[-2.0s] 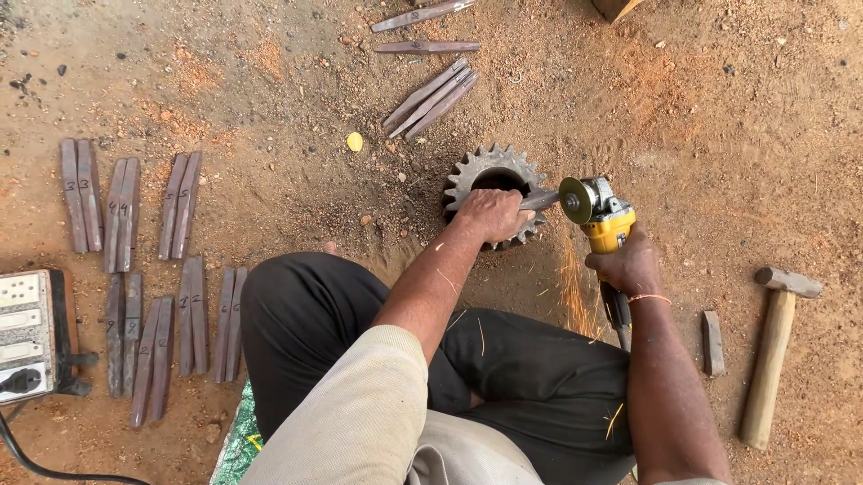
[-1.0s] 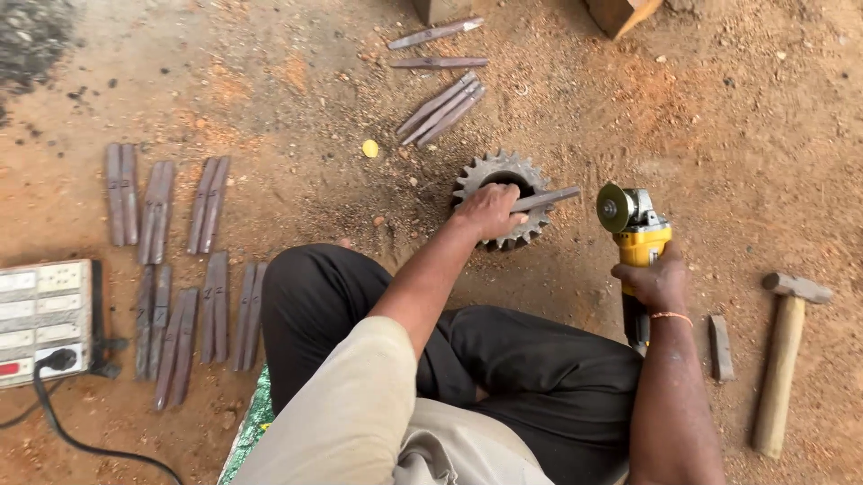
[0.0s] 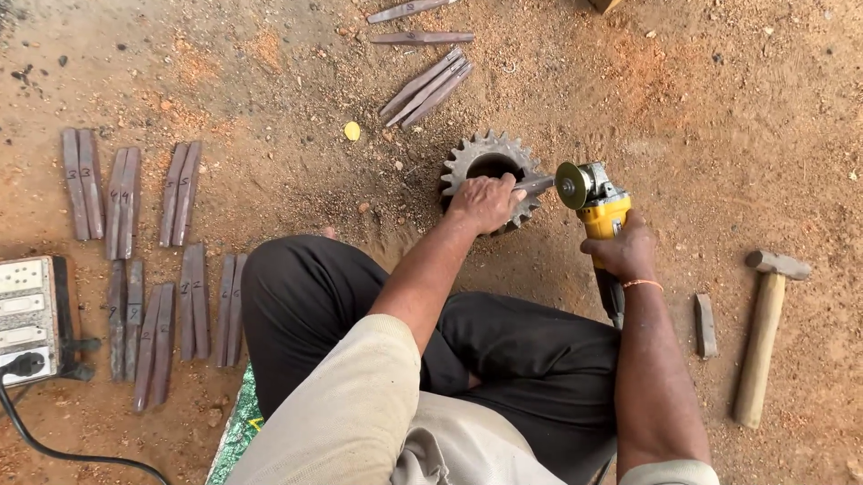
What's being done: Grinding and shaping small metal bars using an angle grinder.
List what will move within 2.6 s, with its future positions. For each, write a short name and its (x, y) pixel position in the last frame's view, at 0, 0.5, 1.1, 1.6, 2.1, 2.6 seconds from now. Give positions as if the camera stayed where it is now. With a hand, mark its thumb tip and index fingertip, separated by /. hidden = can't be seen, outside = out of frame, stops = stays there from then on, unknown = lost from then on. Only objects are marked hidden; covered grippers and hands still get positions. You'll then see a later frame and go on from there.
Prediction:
yellow angle grinder: (603, 218) (600, 218) (602, 218) (630, 233) (605, 204) (595, 211)
left hand: (521, 194)/(506, 195) (524, 191)/(505, 195) (526, 193)/(505, 199) (524, 199)/(506, 190) (545, 275)/(538, 237) (579, 296)/(583, 266)
right hand: (588, 248)/(619, 223) (583, 249)/(621, 221) (584, 249)/(624, 221) (601, 257)/(636, 232) (577, 218)/(609, 194) (566, 227)/(615, 192)

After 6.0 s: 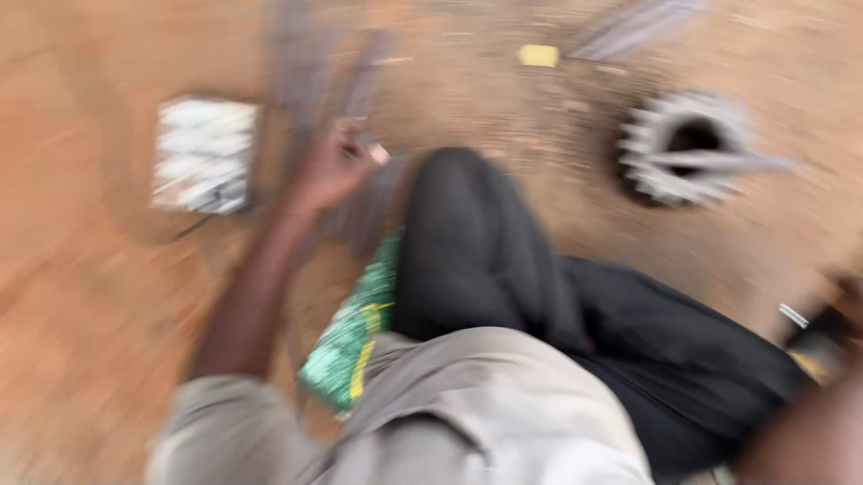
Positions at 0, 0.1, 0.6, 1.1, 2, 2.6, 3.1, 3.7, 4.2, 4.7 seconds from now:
yellow angle grinder: hidden outside outside outside outside (847, 330) (851, 330) (859, 327) outside outside
tapered metal bar: (715, 160) (715, 160) (750, 217) (761, 178) (767, 180) (768, 189) (769, 189) (771, 193) stops
left hand: (388, 165)/(365, 147) (486, 140)/(468, 95) (703, 219)/(699, 219) (736, 171)/(731, 163) (788, 139)/(744, 149) (759, 101)/(758, 137) (776, 107)/(765, 139) (781, 110)/(772, 141) (788, 114)/(781, 144) (792, 116)/(784, 145)

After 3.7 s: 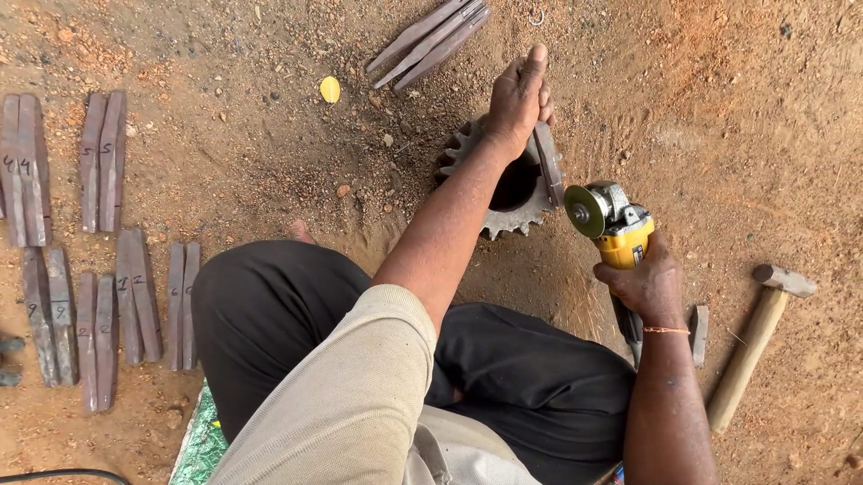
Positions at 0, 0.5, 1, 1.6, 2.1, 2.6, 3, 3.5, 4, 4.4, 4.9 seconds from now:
yellow angle grinder: (624, 244) (627, 241) (628, 235) (632, 230) (631, 236) (632, 230) (635, 232) stops
left hand: (538, 52)/(538, 82) (545, 54)/(546, 84) (549, 56)/(548, 85) (551, 57)/(550, 87) (550, 55)/(549, 84) (554, 56)/(551, 86) stops
right hand: (598, 270)/(637, 241) (603, 270)/(644, 240) (607, 269)/(651, 231) (612, 267)/(660, 228) (612, 271)/(658, 234) (613, 269)/(657, 234) (615, 268)/(663, 233) stops

